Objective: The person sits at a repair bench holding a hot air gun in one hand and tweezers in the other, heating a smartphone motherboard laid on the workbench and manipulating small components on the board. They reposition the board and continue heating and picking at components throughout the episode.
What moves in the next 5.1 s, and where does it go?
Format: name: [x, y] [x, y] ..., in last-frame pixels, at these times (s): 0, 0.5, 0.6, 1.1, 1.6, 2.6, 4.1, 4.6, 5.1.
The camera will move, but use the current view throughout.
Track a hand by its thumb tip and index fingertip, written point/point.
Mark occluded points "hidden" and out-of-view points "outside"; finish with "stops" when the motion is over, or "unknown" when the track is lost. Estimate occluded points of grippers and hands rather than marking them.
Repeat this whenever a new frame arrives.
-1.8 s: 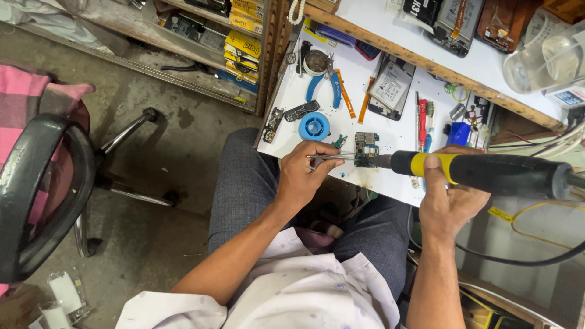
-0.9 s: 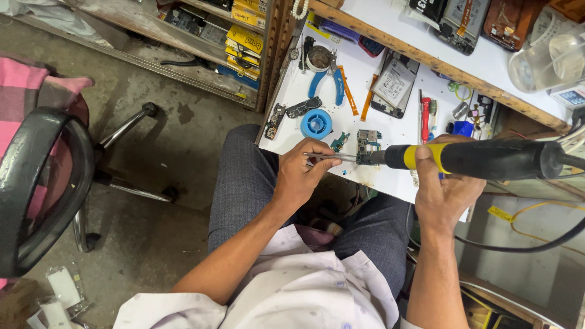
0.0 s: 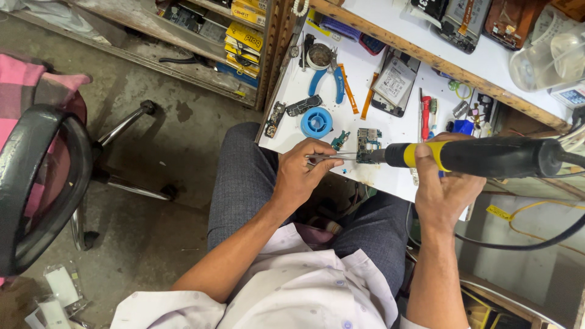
left hand: [339, 162]/[332, 153] [345, 165]/[336, 158] [346, 165]/[338, 157] [349, 165]/[342, 157] stops

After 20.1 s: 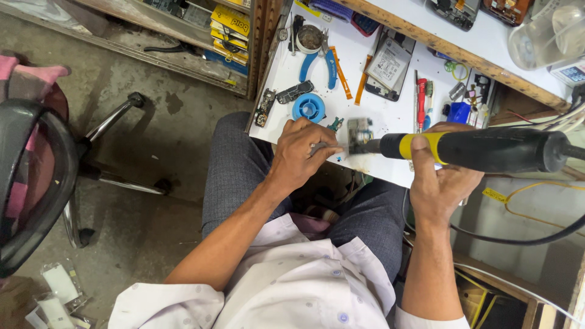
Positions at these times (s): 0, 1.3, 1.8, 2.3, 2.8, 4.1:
black and yellow hot air gun: [465, 148] [475, 155] [480, 157] [475, 155] [467, 148] [458, 150]
metal tweezers: [326, 145] [320, 162] [329, 165] [322, 160] [319, 147] [316, 149]
left hand: [338, 150]/[332, 144] [329, 167]/[317, 163] [338, 172]/[326, 166] [331, 165]/[320, 159] [327, 153]/[317, 147] [321, 153]/[315, 147]
right hand: [419, 139]/[435, 139] [425, 145]/[442, 145] [432, 144]/[446, 146] [426, 143]/[440, 146] [420, 140]/[437, 139] [411, 141]/[425, 140]

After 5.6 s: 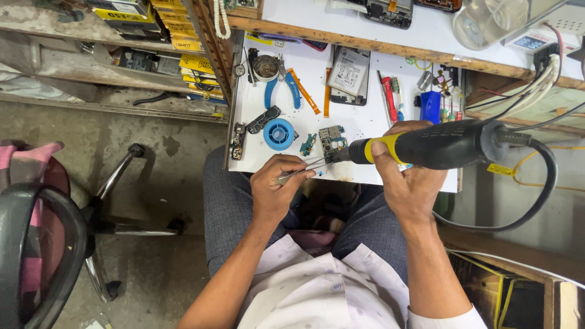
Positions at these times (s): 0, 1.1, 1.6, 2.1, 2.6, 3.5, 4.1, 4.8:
black and yellow hot air gun: [423, 147] [425, 146] [424, 146] [423, 145] [423, 145] [426, 142] [422, 135] [426, 145]
metal tweezers: [301, 170] [302, 171] [302, 169] [303, 168] [303, 169] [296, 161] [297, 155] [300, 163]
smartphone motherboard: [335, 143] [335, 143] [335, 143] [335, 143] [335, 143] [329, 133] [330, 132] [332, 139]
left hand: [310, 172]/[304, 167] [313, 175]/[305, 168] [314, 173]/[305, 165] [313, 172]/[305, 165] [314, 173]/[306, 167] [305, 163]/[295, 158] [307, 156]/[298, 150] [310, 164]/[302, 160]

